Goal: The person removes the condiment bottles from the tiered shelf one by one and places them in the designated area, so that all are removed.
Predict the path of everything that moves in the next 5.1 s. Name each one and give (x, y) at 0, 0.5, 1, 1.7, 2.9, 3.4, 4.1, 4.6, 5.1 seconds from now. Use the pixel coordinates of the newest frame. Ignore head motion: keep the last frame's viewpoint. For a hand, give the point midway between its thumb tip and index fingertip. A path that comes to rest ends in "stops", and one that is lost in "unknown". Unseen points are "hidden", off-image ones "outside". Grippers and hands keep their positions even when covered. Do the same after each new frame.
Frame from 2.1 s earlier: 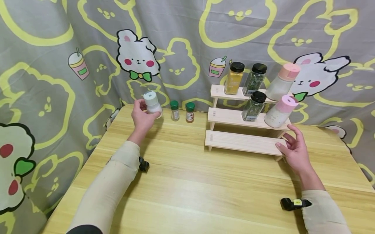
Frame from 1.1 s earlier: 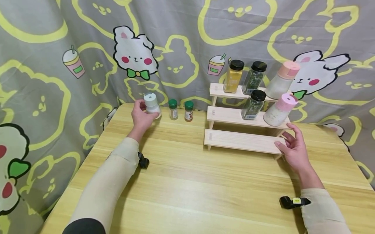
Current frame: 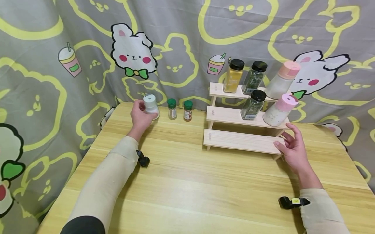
left hand: (150, 108) (149, 108) (149, 108) (147, 110) (165, 119) (176, 119) (189, 113) (204, 108) (221, 105)

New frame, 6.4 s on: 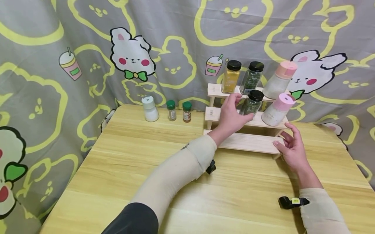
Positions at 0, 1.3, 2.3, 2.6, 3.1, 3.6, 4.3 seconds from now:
black-lidded glass jar of green herbs: (251, 105) (251, 104) (249, 104) (248, 103) (241, 102) (230, 99) (209, 97)
left hand: (250, 105) (253, 104) (250, 105) (249, 104) (243, 103) (231, 99) (211, 98)

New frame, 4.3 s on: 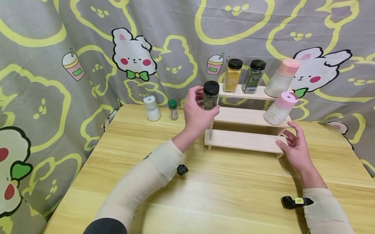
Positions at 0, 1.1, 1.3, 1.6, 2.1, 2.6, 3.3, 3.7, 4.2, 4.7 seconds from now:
black-lidded glass jar of green herbs: (210, 96) (190, 104) (189, 106) (187, 108) (186, 111) (186, 114) (186, 119) (186, 120) (187, 122) (186, 124)
left hand: (211, 97) (192, 104) (191, 106) (189, 108) (188, 111) (187, 115) (187, 119) (188, 121) (189, 123) (189, 125)

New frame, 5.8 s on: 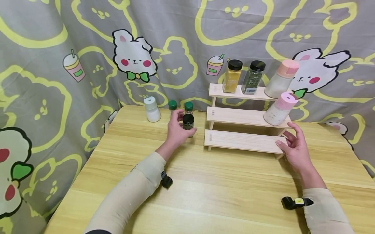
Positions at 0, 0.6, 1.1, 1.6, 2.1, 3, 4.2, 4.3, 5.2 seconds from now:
left hand: (190, 120) (192, 115) (194, 109) (198, 102) (214, 102) (241, 105) (275, 108) (276, 108) (283, 109)

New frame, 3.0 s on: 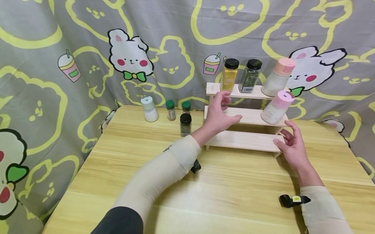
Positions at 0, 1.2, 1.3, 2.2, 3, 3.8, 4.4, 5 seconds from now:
white shaker with lilac-pink cap: (277, 107) (277, 107) (277, 107) (279, 107) (277, 107) (274, 106) (263, 100) (244, 91)
left hand: (237, 104) (271, 107) (273, 107) (280, 107) (277, 109) (275, 108) (264, 103) (243, 95)

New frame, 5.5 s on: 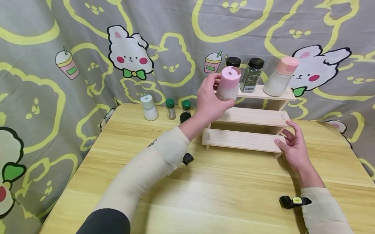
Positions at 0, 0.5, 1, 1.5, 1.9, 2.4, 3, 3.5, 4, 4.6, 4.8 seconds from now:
white shaker with lilac-pink cap: (229, 84) (212, 81) (197, 80) (182, 83) (173, 89) (167, 96) (166, 107) (167, 112) (167, 115) (166, 119) (166, 120)
left hand: (229, 87) (213, 84) (198, 83) (182, 85) (174, 90) (168, 98) (166, 109) (167, 114) (167, 117) (166, 120) (167, 122)

